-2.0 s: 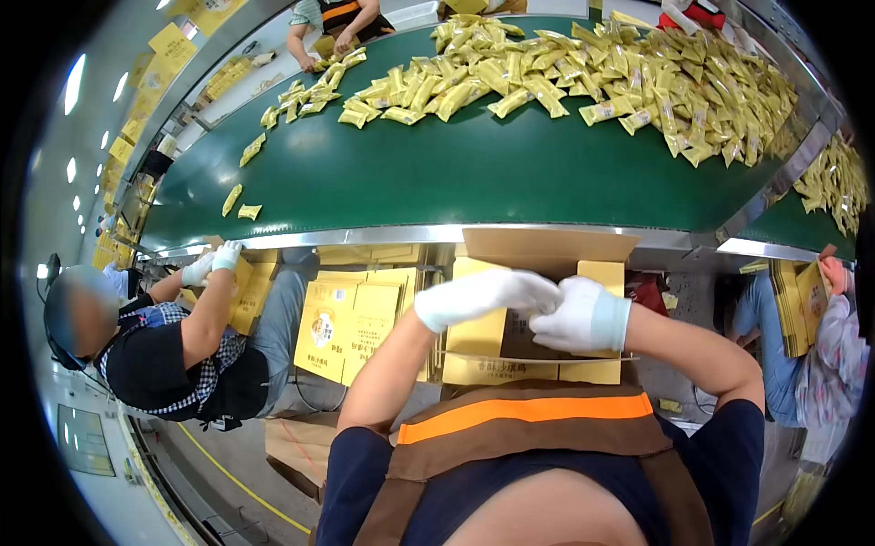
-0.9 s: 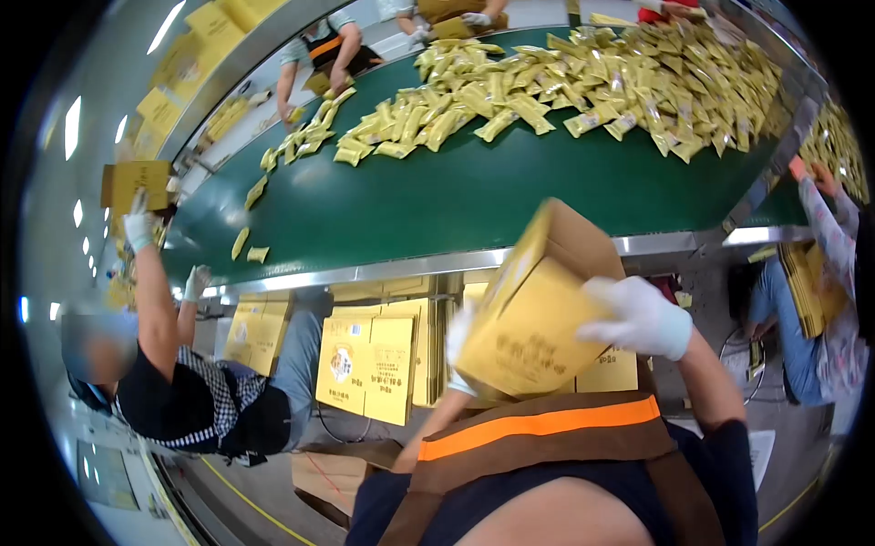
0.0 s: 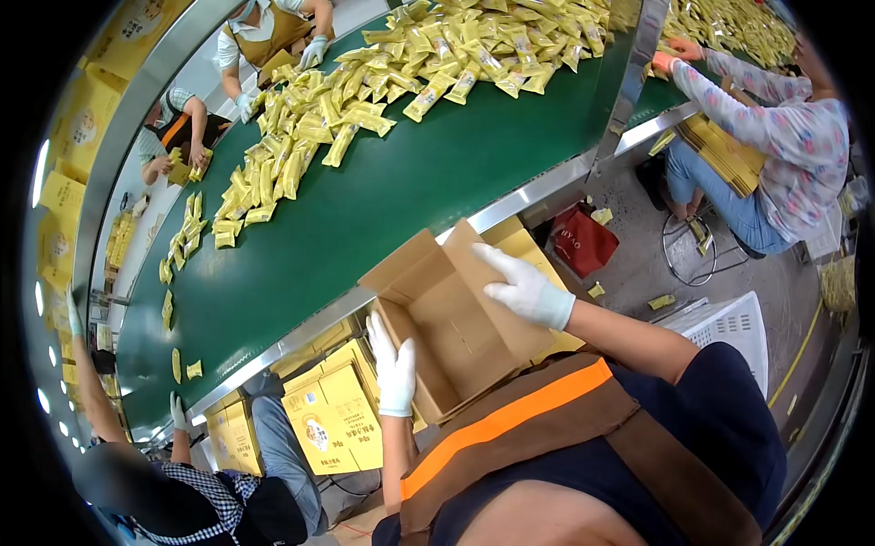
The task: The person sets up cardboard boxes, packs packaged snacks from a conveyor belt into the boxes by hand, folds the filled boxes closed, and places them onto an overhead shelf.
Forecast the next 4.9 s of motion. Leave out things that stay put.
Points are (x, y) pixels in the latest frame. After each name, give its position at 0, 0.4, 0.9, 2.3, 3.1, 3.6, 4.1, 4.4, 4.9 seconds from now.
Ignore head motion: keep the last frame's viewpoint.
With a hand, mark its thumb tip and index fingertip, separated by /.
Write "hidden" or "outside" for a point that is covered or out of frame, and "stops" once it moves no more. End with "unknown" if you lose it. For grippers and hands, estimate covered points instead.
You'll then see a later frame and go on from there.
yellow cardboard box: (454, 325) (457, 317) (483, 299) stops
bunch of yellow snack packets: hidden hidden hidden hidden (381, 191) (340, 228) (355, 225) stops
bunch of yellow snack packets: hidden hidden hidden hidden (470, 123) (497, 134) (433, 200) (445, 206) (452, 191)
left hand: (411, 341)/(375, 310) (417, 338)/(386, 313) (352, 261)/(327, 250) (384, 225)/(341, 203) (383, 214)/(390, 177) (353, 243)/(332, 218) (361, 244)/(344, 217) (371, 250)/(355, 220) (376, 244)/(360, 217)
right hand: (486, 285)/(477, 246) (490, 301)/(487, 254) (479, 20)/(493, 12) (406, 143)/(394, 136) (500, 137)/(470, 136) (513, 143)/(509, 127) (441, 206)/(450, 185) (457, 215)/(439, 191) (478, 208)/(457, 172)

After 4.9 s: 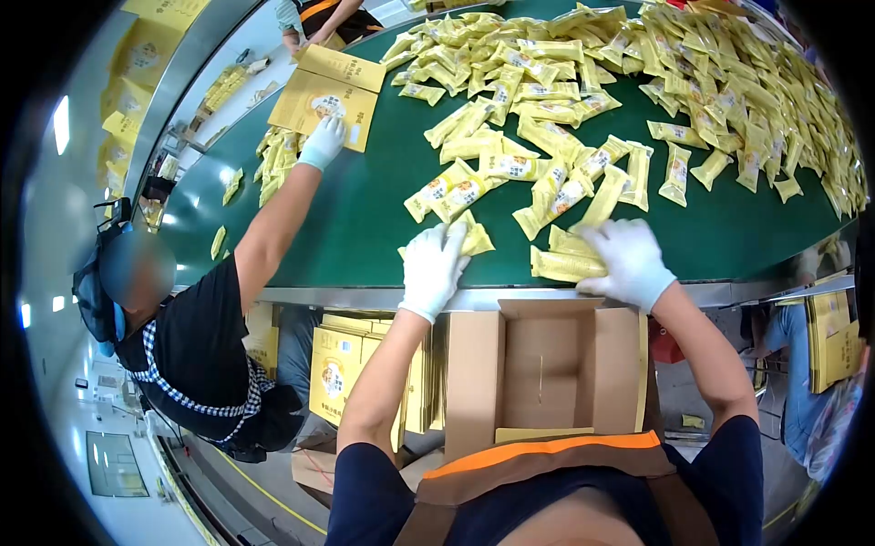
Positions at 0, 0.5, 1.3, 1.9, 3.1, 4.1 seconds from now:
bunch of yellow snack packets: (458, 240) (472, 230) (491, 233) (501, 230) (524, 223) (486, 238)
bunch of yellow snack packets: (571, 257) (623, 251) (629, 239) (650, 246) (650, 246) (662, 250)
left hand: (465, 259)/(462, 225) (470, 247)/(453, 214) (486, 251)/(469, 216) (493, 250)/(467, 207) (627, 210)/(627, 172) (479, 269)/(479, 235)
right hand: (586, 288)/(587, 237) (633, 278)/(636, 233) (637, 267)/(643, 229) (753, 145)/(706, 122) (639, 129)/(600, 124) (665, 286)/(665, 255)

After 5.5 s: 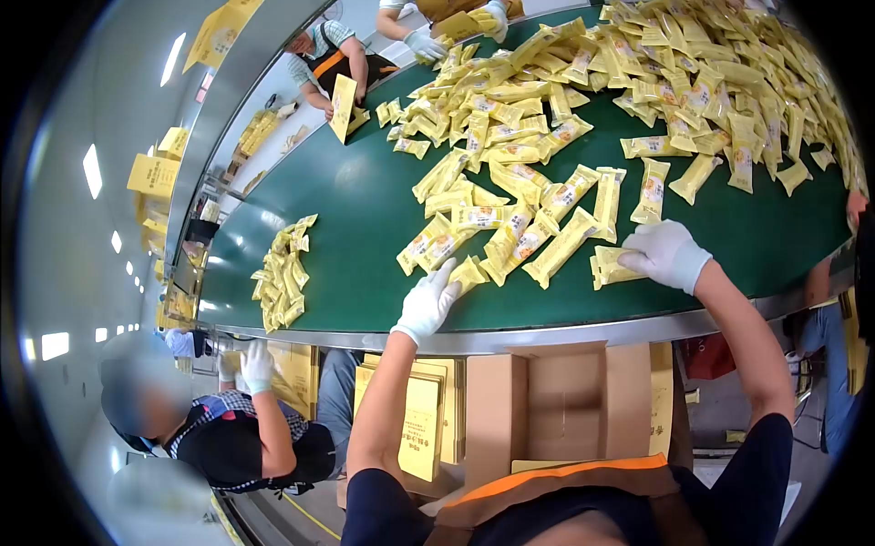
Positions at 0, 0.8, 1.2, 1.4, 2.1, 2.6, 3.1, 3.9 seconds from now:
bunch of yellow snack packets: (462, 276) (469, 289) (533, 212) (547, 224) (524, 280) (523, 282) (586, 261) (551, 286)
bunch of yellow snack packets: (621, 263) (636, 201) (666, 198) (652, 212) (672, 248) (685, 169) (747, 183) (704, 252)
left hand: (460, 287)/(452, 259) (471, 313)/(453, 269) (549, 229)/(512, 185) (556, 240)/(530, 196) (518, 318)/(510, 259) (523, 321)/(509, 258) (586, 298)/(553, 218) (564, 315)/(559, 241)
right hand: (627, 261)/(640, 260) (631, 216)/(638, 187) (655, 199)/(661, 191) (639, 204)/(661, 196) (674, 276)/(679, 216) (679, 194)/(690, 150) (732, 195)/(734, 168) (713, 265)/(700, 232)

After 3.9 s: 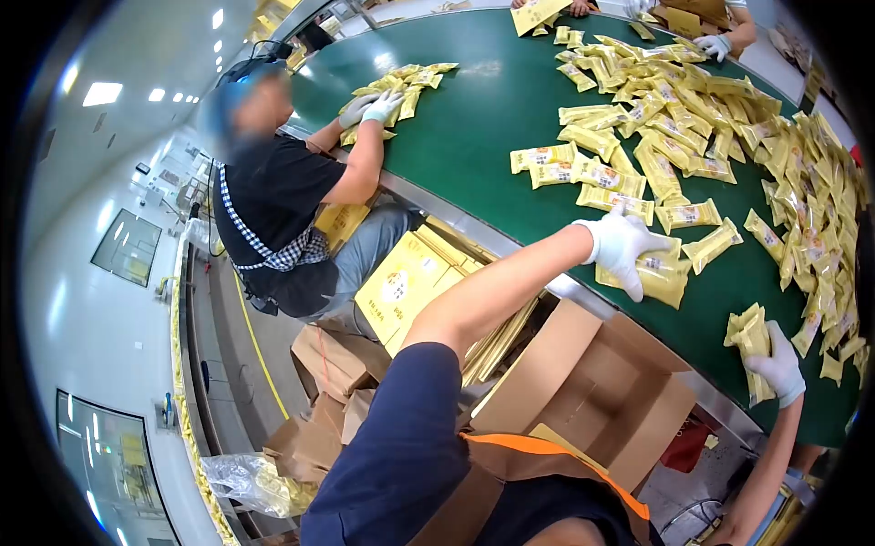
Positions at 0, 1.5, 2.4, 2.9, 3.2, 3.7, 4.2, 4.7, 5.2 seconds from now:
bunch of yellow snack packets: (648, 270) (657, 277) (686, 295) (668, 292) (667, 289) (650, 331) (652, 418) (632, 411) (639, 401)
bunch of yellow snack packets: (751, 349) (747, 342) (723, 290) (705, 260) (709, 274) (647, 464) (569, 449) (592, 457) (595, 447)
left hand: (633, 303)/(666, 242) (637, 316)/(669, 253) (661, 328)/(704, 263) (646, 324)/(689, 257) (646, 321)/(683, 254) (644, 382)/(688, 317) (618, 434)/(679, 403) (618, 414)/(654, 396) (652, 403)/(670, 396)
right hand: (751, 364)/(758, 333) (743, 370)/(771, 327) (712, 319)/(741, 275) (695, 295)/(722, 249) (703, 305)/(731, 254) (662, 489)/(666, 441) (566, 452)/(571, 423) (585, 490)/(582, 478) (657, 466)/(640, 456)

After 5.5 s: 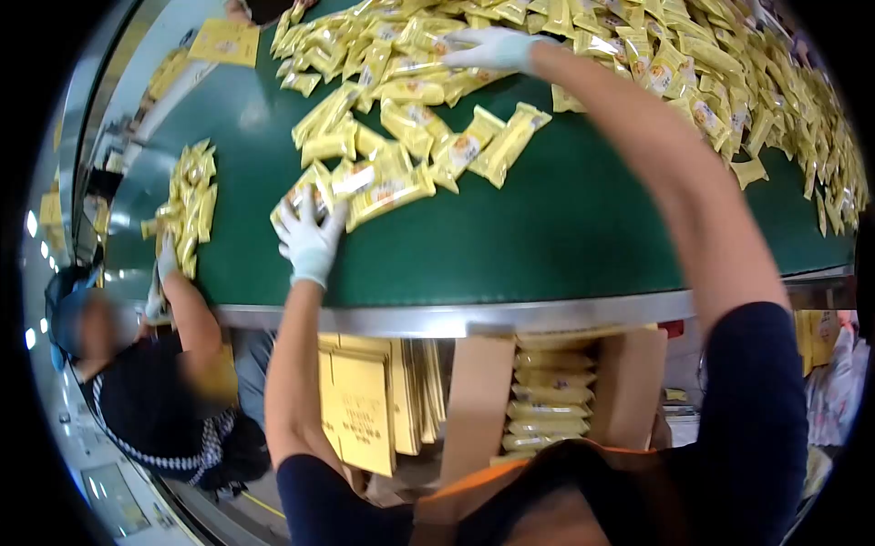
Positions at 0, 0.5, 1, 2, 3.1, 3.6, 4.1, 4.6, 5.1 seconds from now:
bunch of yellow snack packets: (388, 195) (485, 245) (493, 274) (468, 253) (458, 254) (437, 204) (456, 220) (447, 233) (436, 211)
bunch of yellow snack packets: (510, 143) (510, 143) (655, 267) (622, 252) (585, 158) (622, 230) (534, 104) (598, 176) (592, 218)
left hand: (343, 209)/(302, 186) (484, 231)/(437, 166) (461, 285)/(495, 247) (459, 281)/(453, 231) (458, 276)/(443, 232) (455, 229)/(435, 171) (470, 255)/(448, 195) (451, 277)/(428, 200) (435, 245)/(424, 168)
right hand: (441, 66)/(450, 39) (555, 155)/(551, 110) (675, 261)/(659, 241) (630, 276)/(633, 240) (561, 136)/(558, 135) (623, 264)/(631, 192) (506, 103)/(513, 96) (584, 198)/(579, 165) (596, 250)/(602, 197)

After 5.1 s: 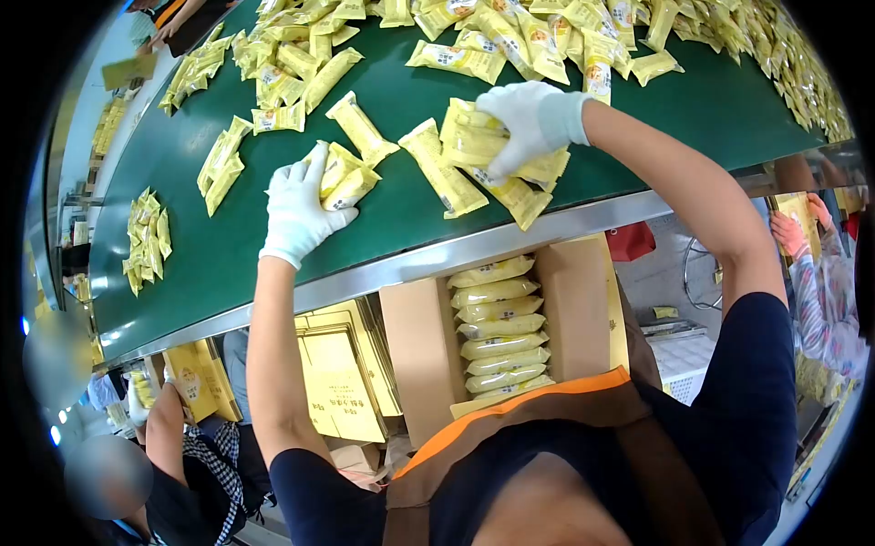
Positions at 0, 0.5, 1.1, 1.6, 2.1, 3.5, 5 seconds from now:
bunch of yellow snack packets: (342, 179) (340, 179) (322, 226) (538, 301) (534, 291) stops
bunch of yellow snack packets: (495, 142) (578, 163) (512, 367) (510, 389) (544, 356) stops
bunch of yellow snack packets: hidden hidden hidden hidden hidden (425, 142) (380, 204)
yellow snack packet: hidden hidden hidden hidden hidden (626, 211) (618, 136)
left hand: (348, 211)/(321, 144) (354, 221)/(313, 142) (356, 288)/(315, 184) (519, 336)/(549, 260) (558, 300)/(590, 266) (429, 165)/(410, 127) (390, 233)/(368, 183)
right hand: (498, 170)/(497, 119) (594, 198)/(578, 121) (549, 371)/(493, 349) (532, 407)/(493, 373) (630, 109)/(612, 85) (633, 207)/(644, 188) (623, 163)/(623, 115)

